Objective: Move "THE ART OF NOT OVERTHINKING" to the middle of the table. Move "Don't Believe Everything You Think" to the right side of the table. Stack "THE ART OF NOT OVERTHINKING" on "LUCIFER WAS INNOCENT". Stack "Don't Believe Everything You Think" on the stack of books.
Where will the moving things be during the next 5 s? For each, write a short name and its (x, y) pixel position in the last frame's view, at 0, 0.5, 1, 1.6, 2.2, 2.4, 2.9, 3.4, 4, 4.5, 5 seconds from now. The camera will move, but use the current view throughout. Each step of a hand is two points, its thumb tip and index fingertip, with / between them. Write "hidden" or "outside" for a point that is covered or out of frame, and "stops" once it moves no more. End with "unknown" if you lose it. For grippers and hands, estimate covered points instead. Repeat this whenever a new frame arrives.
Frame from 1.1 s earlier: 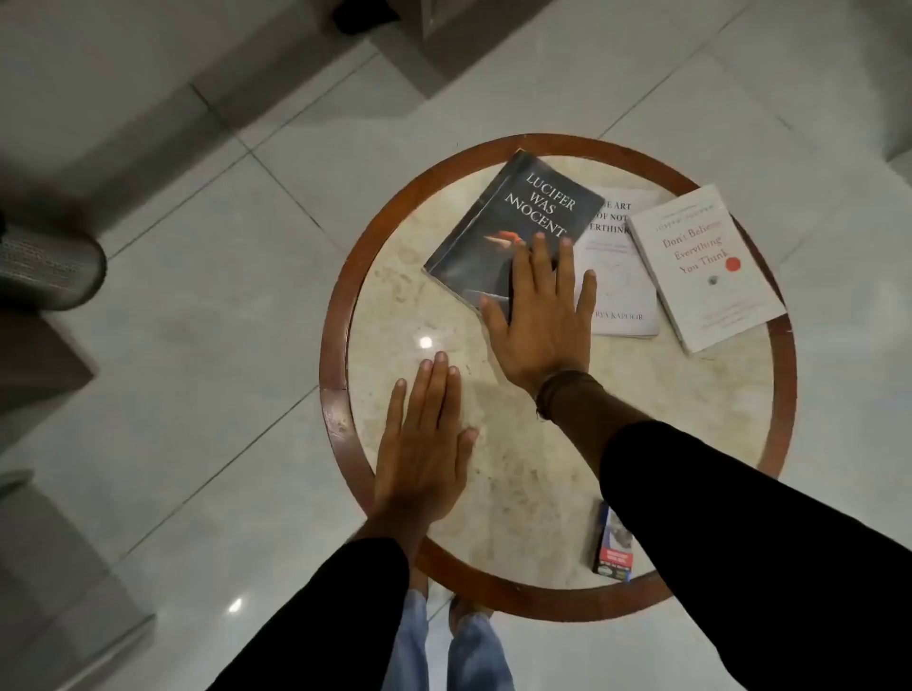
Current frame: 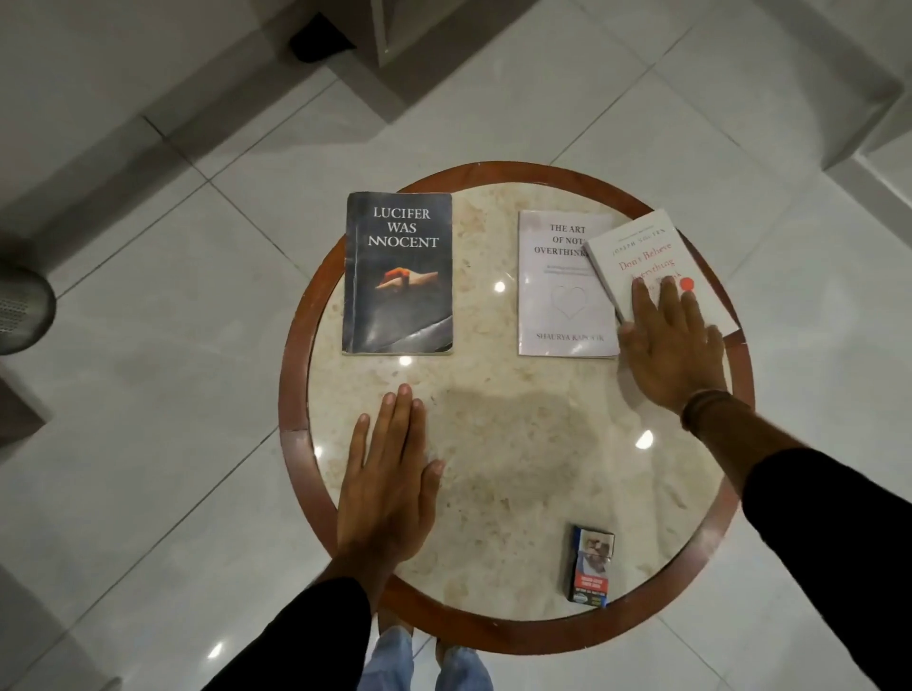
black book "Lucifer Was Innocent": (399, 272) (399, 272) (399, 272) hidden hidden hidden hidden hidden hidden hidden (405, 229)
pale lilac book "The Art of Not Overthinking": (569, 284) (564, 282) (566, 281) (407, 264) (384, 279) (384, 279) (384, 279) (384, 279) hidden hidden (418, 256)
white book "Don't Believe Everything You Think": (660, 284) (693, 309) (693, 309) (693, 309) (693, 309) (684, 312) (599, 319) (413, 257) (399, 271) (404, 269) (403, 280)
left hand: (435, 457)/(412, 401) (432, 456)/(409, 399) (431, 454)/(411, 399) (433, 455)/(411, 402) (432, 457)/(411, 400) (434, 457)/(412, 402) (432, 456)/(411, 399) (433, 456)/(412, 401) (426, 436)/(396, 383) (379, 274)/(342, 264) (353, 304)/(331, 257)
right hand: (629, 321)/(648, 288) (562, 302)/(618, 298) (559, 313)/(585, 315) (442, 295)/(447, 291) (653, 333)/(704, 337) (652, 357)/(700, 358) (615, 349)/(619, 345) (450, 284)/(446, 269) (438, 284)/(471, 278) (415, 271)/(450, 264) (431, 291)/(429, 248)

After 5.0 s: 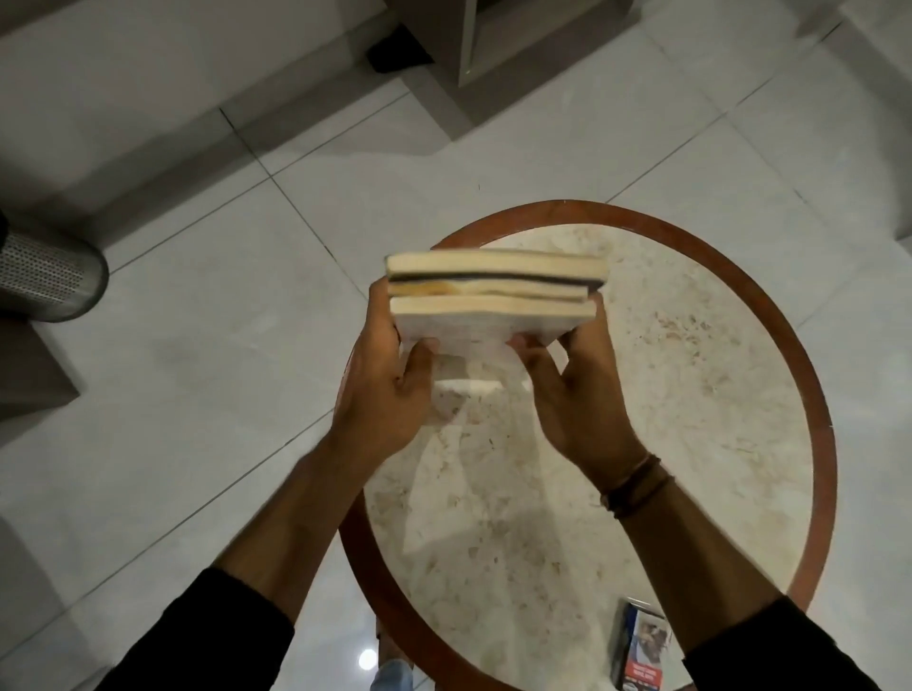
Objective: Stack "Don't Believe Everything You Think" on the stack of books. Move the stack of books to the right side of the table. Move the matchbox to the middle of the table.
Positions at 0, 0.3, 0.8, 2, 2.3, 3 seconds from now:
black book "Lucifer Was Innocent": (496, 265) (495, 297) (650, 297) hidden hidden hidden
pale lilac book "The Art of Not Overthinking": (492, 289) (488, 317) hidden hidden hidden hidden
white book "Don't Believe Everything You Think": (492, 321) (486, 343) (621, 404) (740, 475) stops
small red and blue matchbox: (644, 647) (644, 647) (644, 647) (644, 647) (645, 650) (530, 476)
left hand: (434, 338)/(418, 287) (438, 341)/(407, 301) (570, 422)/(562, 355) (537, 485)/(509, 430) (445, 471)/(431, 410) (445, 464)/(433, 409)
right hand: (520, 336)/(526, 292) (514, 352)/(512, 323) (654, 441)/(676, 416) (748, 626)/(774, 636) (609, 671)/(662, 663) (497, 495)/(532, 464)

